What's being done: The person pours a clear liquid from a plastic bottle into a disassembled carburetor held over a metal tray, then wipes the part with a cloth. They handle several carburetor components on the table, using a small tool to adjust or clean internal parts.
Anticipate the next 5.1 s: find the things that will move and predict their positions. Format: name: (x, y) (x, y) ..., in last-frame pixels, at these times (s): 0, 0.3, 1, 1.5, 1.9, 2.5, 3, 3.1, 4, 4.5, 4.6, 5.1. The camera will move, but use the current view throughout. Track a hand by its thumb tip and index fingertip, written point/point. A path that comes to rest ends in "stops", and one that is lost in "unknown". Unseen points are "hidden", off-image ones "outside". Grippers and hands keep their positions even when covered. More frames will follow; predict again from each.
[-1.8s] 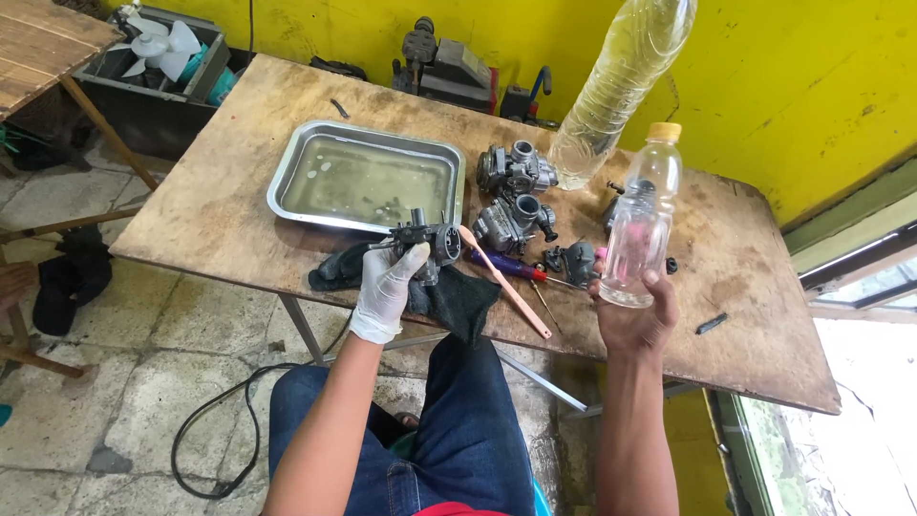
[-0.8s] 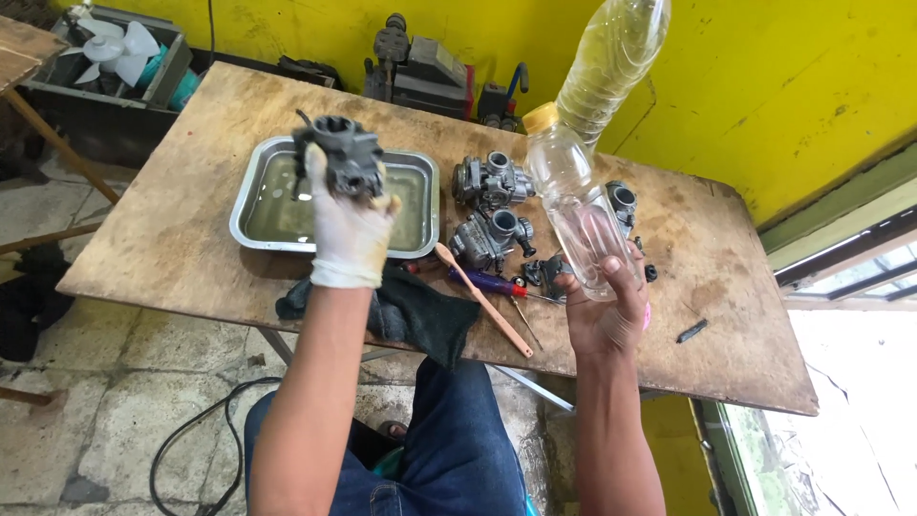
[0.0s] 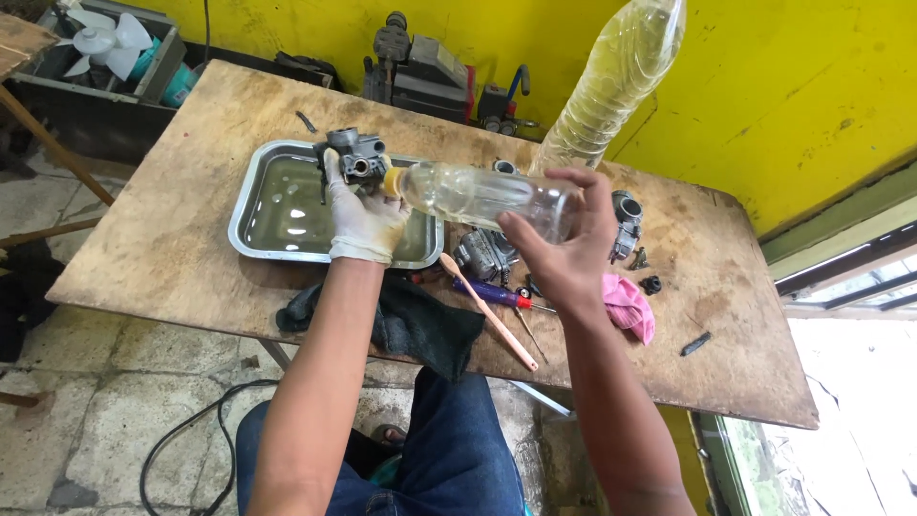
grey metal carburetor body: (354, 156) (354, 165) (373, 168) (383, 175) (387, 178) (382, 176) (386, 176) (387, 178) (381, 178) (388, 174) stops
small clear bottle with yellow cap: (484, 198) (469, 193) (495, 188) (483, 118) (480, 122) (463, 138) (456, 142) (453, 143) (459, 134) (474, 128) (477, 123) (480, 123)
left hand: (321, 143)/(370, 162) (326, 155)/(375, 170) (348, 157)/(395, 170) (361, 165)/(398, 182) (363, 168)/(400, 185) (353, 136)/(413, 154) (353, 143)/(414, 163) (360, 172)/(404, 182) (349, 126)/(409, 148) (359, 150)/(406, 169) stops
right hand: (502, 212)/(553, 169) (486, 197)/(539, 152) (456, 178)/(479, 160) (452, 116)/(455, 93) (441, 124)/(522, 67) (423, 152)/(518, 96) (413, 149)/(503, 93) (413, 149)/(501, 94) (416, 149)/(494, 96) (425, 142)/(498, 91) (426, 137)/(499, 87) (428, 134)/(493, 89)

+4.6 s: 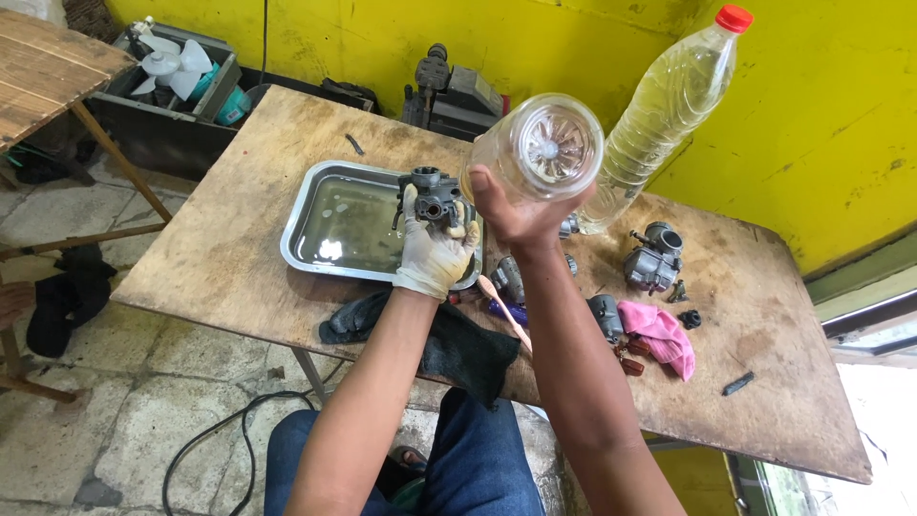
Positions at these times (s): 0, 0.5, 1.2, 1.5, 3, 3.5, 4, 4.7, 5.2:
small clear bottle with yellow cap: (533, 155) (538, 155) (555, 128) (539, 128) (603, 200) (595, 188) (576, 196) (576, 174) (544, 193)
left hand: (408, 179)/(450, 197) (408, 176)/(454, 196) (422, 182)/(458, 200) (425, 183)/(457, 199) (477, 196)/(448, 187) (476, 195)/(447, 187) (474, 200)/(445, 191) (479, 200)/(448, 191) (472, 213)/(445, 193)
right hand: (484, 166)/(556, 122) (489, 164)/(551, 124) (496, 153)/(547, 117) (485, 150)/(530, 117) (522, 195)/(603, 137) (506, 179)/(605, 135) (496, 189)/(576, 138) (483, 184)/(521, 134) (445, 204)/(476, 182)

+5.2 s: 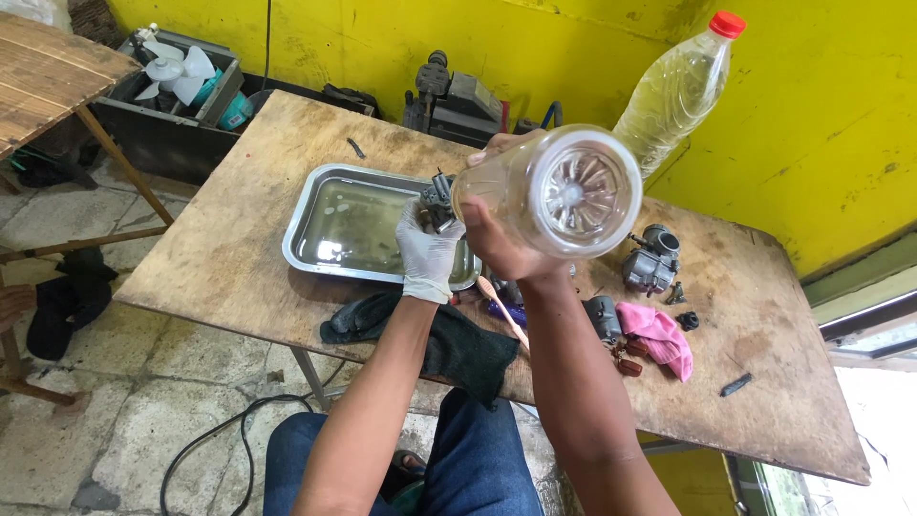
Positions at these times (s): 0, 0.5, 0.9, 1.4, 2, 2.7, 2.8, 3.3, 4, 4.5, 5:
grey metal carburetor body: (440, 201) (439, 204) (453, 209) (464, 213) (471, 209) (462, 201) (464, 196) (457, 184) (455, 186) (459, 189) (465, 191)
small clear bottle with yellow cap: (545, 192) (540, 174) (529, 139) (528, 114) (550, 108) (550, 111) (553, 103) (547, 83) (534, 77) (537, 77) (534, 67)
left hand: (472, 214)/(445, 194) (465, 210)/(437, 204) (470, 220)/(443, 206) (482, 227)/(448, 203) (479, 229)/(453, 211) (477, 212)/(444, 194) (479, 210)/(448, 191) (478, 192)/(444, 176) (476, 199)/(439, 181) (476, 204)/(441, 184) (481, 213)/(446, 191)
right hand: (447, 203)/(477, 182) (442, 198)/(463, 171) (485, 113)/(468, 124) (466, 141)/(518, 85) (492, 133)/(530, 95) (496, 134)/(519, 112) (502, 125)/(533, 87) (507, 85)/(529, 63) (483, 83)/(516, 57) (481, 86)/(521, 53) (478, 68)/(520, 40)

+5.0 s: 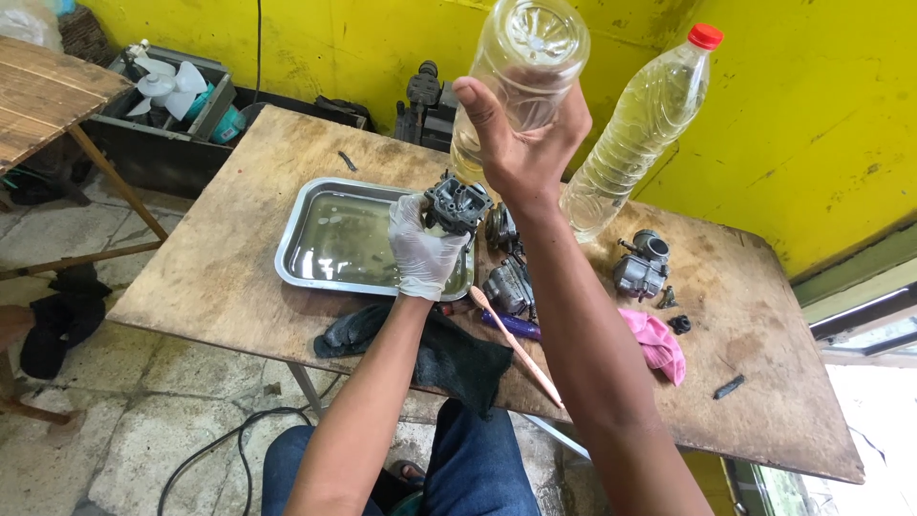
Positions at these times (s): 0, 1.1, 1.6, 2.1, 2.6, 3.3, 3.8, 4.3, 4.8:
small clear bottle with yellow cap: (516, 86) (524, 107) (518, 84) (516, 84) (523, 83) (529, 115) (528, 106) (524, 103) (528, 94)
right hand: (461, 89)/(502, 60) (468, 130)/(510, 74) (460, 103)/(506, 58) (458, 98)/(500, 61) (462, 102)/(501, 66) (481, 133)/(511, 88) (473, 121)/(500, 98) (475, 122)/(508, 73) (474, 108)/(508, 73)

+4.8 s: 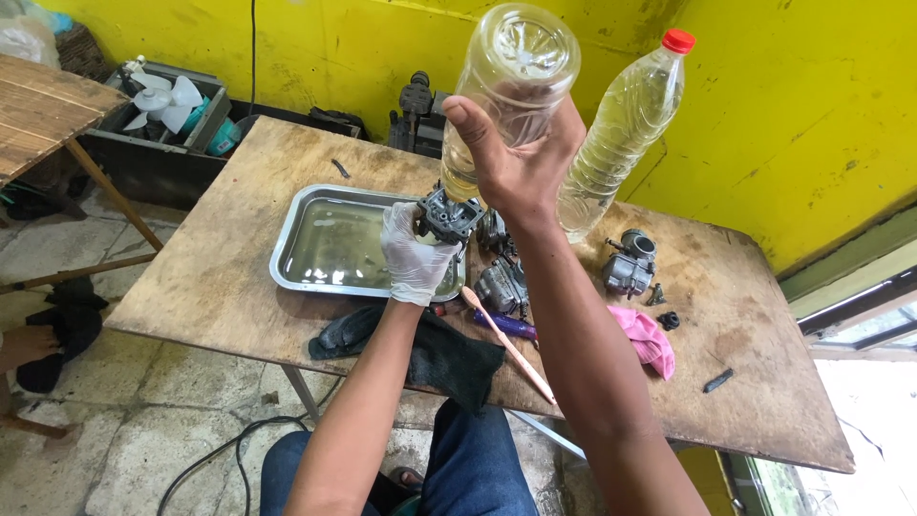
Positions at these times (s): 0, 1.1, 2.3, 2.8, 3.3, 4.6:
grey metal carburetor body: (450, 215) (451, 215) (448, 212) (443, 209) (415, 196) (395, 217)
small clear bottle with yellow cap: (504, 96) (503, 91) (566, 214) (634, 262) (632, 262) (605, 254)
left hand: (461, 226)/(431, 218) (459, 231)/(432, 219) (459, 218)/(426, 221) (454, 217)/(421, 216) (447, 197)/(416, 195) (396, 210)/(385, 207)
right hand: (453, 110)/(485, 78) (451, 101)/(488, 69) (553, 256)/(578, 200) (601, 269)/(604, 265) (586, 273)/(585, 257) (589, 317)/(583, 275)

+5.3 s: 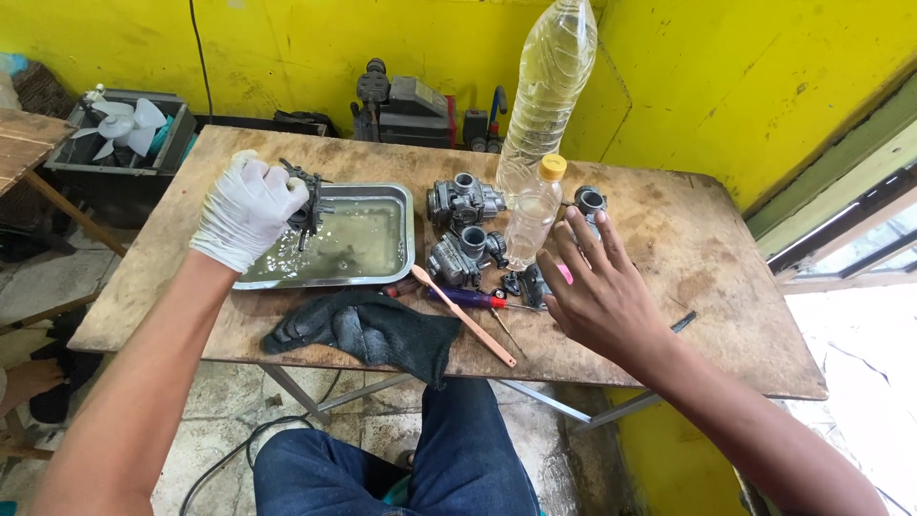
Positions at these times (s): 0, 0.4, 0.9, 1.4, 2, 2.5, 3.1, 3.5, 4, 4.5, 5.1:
grey metal carburetor body: (302, 201) (311, 199) (320, 199) (325, 202) (360, 198) (360, 203) (359, 210) (354, 205) (347, 198) (346, 212) (532, 283)
left hand: (287, 175)/(290, 185) (298, 169)/(296, 184) (319, 172)/(304, 185) (320, 179)/(309, 189) (360, 176)/(342, 189) (342, 183)/(340, 199) (309, 178)/(323, 130) (287, 221)/(291, 172) (281, 222)/(279, 174) (281, 229)/(268, 171) (322, 258)/(314, 214)
right hand: (550, 296)/(543, 256) (543, 306)/(539, 267) (533, 316)/(529, 280) (495, 311)/(488, 274) (340, 241)/(351, 182) (328, 238)/(347, 206) (345, 204)/(351, 211) (337, 188)/(340, 213) (322, 225)/(358, 204) (328, 236)/(360, 214) (497, 307)/(538, 261)

